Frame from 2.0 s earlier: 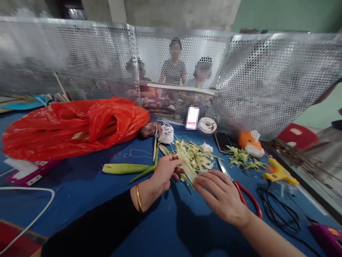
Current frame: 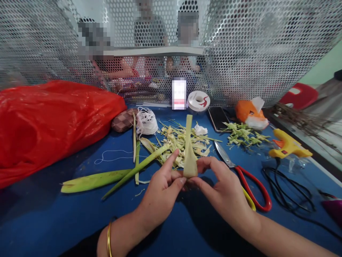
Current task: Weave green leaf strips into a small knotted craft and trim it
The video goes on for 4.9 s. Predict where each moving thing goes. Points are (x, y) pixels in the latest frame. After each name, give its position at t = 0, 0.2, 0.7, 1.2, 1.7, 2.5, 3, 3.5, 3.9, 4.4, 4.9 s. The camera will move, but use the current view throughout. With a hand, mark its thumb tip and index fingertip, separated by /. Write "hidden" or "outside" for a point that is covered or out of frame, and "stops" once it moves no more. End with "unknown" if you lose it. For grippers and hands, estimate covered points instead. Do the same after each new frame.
pale green leaf strip being folded into a knot: (190, 161) (206, 193) (191, 164) (184, 166) (186, 165) (188, 163) (188, 164) (189, 164) (186, 164) (187, 164) (186, 167)
left hand: (192, 177)/(176, 150) (193, 184)/(180, 154) (194, 176)/(192, 183) (189, 174)/(191, 180) (191, 179)/(192, 179) (192, 176)/(195, 183) (191, 179)/(195, 185) (192, 177)/(194, 185) (188, 175)/(187, 189) (189, 176)/(190, 183) (190, 176)/(189, 189)
right hand: (194, 175)/(197, 169) (195, 176)/(195, 178) (192, 177)/(195, 171) (197, 176)/(190, 182) (197, 176)/(190, 183) (194, 177)/(193, 182) (193, 175)/(195, 164) (191, 175)/(197, 174) (194, 180)/(189, 183) stops

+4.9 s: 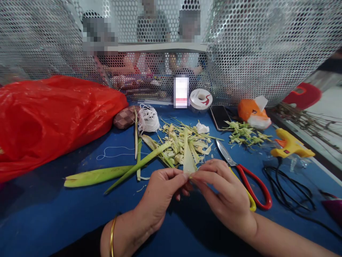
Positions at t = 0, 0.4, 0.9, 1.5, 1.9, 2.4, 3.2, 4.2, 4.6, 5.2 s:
left hand: (193, 173)/(191, 185) (194, 173)/(195, 179) (194, 178)/(196, 182) (191, 175)/(191, 178) (191, 176)/(191, 180) (191, 175)/(190, 180) (190, 176)/(190, 182) (187, 175)/(185, 184) (190, 175)/(187, 183) (187, 176)/(188, 188)

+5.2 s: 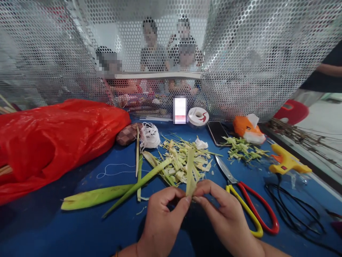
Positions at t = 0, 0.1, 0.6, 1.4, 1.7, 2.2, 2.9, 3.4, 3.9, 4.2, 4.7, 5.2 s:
left hand: (190, 196)/(190, 209) (191, 196)/(192, 209) (191, 193)/(187, 205) (191, 197)/(191, 205) (193, 198)/(193, 204) (189, 194)/(184, 202) (193, 191)/(184, 203) unknown
right hand: (197, 194)/(195, 200) (197, 193)/(196, 198) (196, 196)/(192, 200) (195, 195)/(195, 199) (197, 193)/(200, 189) (196, 196)/(192, 201) (193, 195)/(192, 203) (194, 194)/(198, 198) (198, 194)/(200, 200) (195, 195)/(191, 199) (195, 195)/(196, 201) (197, 193)/(197, 184)

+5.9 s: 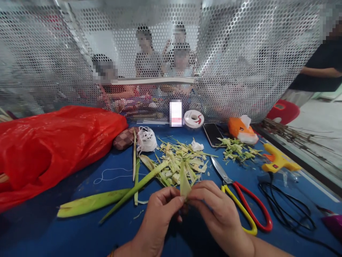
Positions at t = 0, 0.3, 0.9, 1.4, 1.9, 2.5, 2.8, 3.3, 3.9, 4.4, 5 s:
pale green leaf strip being folded into a knot: (185, 188) (186, 186) (191, 190) (186, 187) (191, 189) (195, 193) (186, 189) (186, 189) (192, 192) (186, 188) (185, 190)
left hand: (187, 197)/(186, 203) (187, 197)/(188, 201) (186, 199)/(192, 202) (187, 195)/(188, 205) (187, 198)/(190, 200) (187, 201)/(193, 202) (186, 193)/(185, 204) (187, 197)/(188, 198) (189, 201)/(191, 202) (187, 195)/(186, 204) (186, 195)/(186, 203)
right hand: (193, 197)/(188, 201) (191, 196)/(188, 203) (193, 193)/(194, 187) (193, 195)/(190, 199) (190, 197)/(191, 203) (193, 193)/(196, 189) (192, 195)/(191, 198) (192, 196)/(189, 200) (192, 192)/(195, 189) (193, 194)/(189, 200) (191, 196)/(187, 201)

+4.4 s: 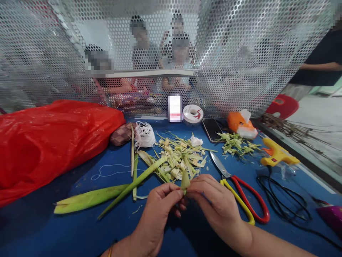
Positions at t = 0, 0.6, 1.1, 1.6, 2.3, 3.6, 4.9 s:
pale green leaf strip being folded into a knot: (185, 183) (184, 185) (186, 186) (190, 191) (186, 196) (183, 200) (183, 197)
right hand: (191, 189)/(187, 195) (190, 190)/(186, 196) (188, 191)/(189, 196) (189, 189)/(187, 193) (194, 191)/(186, 197) (194, 206)/(183, 201) (198, 211)/(183, 201)

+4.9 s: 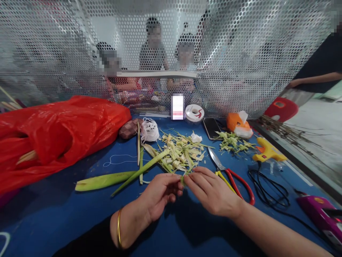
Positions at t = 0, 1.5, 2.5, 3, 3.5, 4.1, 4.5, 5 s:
pale green leaf strip being folded into a knot: (182, 180) (185, 174) (184, 176) (187, 177) (210, 165) (203, 168) (200, 172) (188, 196)
long narrow tapered green leaf: (141, 171) (141, 171) (141, 171) (141, 171) (142, 177) (143, 185) (145, 193) (141, 216)
short green leafy sprig: hidden hidden hidden hidden (170, 174) (176, 169) (171, 179) (180, 196)
left hand: (182, 178)/(182, 182) (186, 173)/(184, 180) (186, 172)/(183, 180) (181, 170)/(181, 179) (156, 161)/(159, 161) (160, 163)/(161, 163) (163, 161)/(164, 164) (184, 187)/(184, 190)
right hand: (194, 188)/(182, 182) (189, 175)/(185, 178) (188, 179)/(183, 180) (193, 176)/(191, 179) (213, 167)/(211, 168) (206, 171)/(204, 171) (201, 174)/(200, 177) (189, 203)/(188, 204)

